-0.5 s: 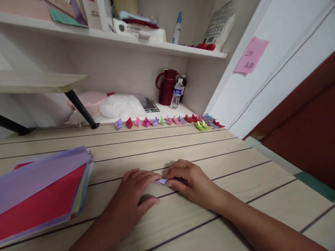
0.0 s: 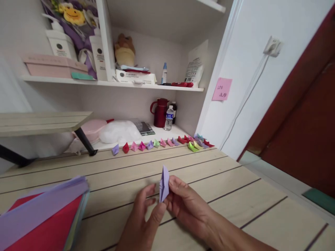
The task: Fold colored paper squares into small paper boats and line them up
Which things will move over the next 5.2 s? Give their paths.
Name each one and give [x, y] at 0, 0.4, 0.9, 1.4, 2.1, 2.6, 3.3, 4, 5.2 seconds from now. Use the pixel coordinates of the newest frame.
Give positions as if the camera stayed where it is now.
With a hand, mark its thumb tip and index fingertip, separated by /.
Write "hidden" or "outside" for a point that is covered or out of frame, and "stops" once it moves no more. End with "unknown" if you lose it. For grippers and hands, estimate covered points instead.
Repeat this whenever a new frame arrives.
small lavender folded paper boat: [164, 185] [160, 193] [157, 207] [159, 207] [160, 207] [163, 217] [166, 219] [168, 221] [167, 218]
left hand: [161, 201]/[156, 187] [160, 208]/[160, 202] [141, 215]/[148, 216] [147, 214]/[152, 216] [150, 211]/[153, 192] [158, 228]/[160, 220] [159, 219]/[160, 226] [159, 226]/[161, 226] [161, 216]/[161, 229]
right hand: [170, 183]/[168, 184] [166, 192]/[165, 192] [165, 209]/[163, 188] [165, 205]/[160, 204] [164, 203]/[163, 205] [169, 214]/[166, 215] [168, 207]/[171, 212] [178, 226]/[173, 219] [168, 219]/[171, 221]

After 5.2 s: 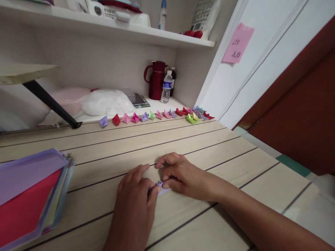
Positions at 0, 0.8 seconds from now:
right hand: [162, 188]/[165, 189] [161, 190]/[165, 177]

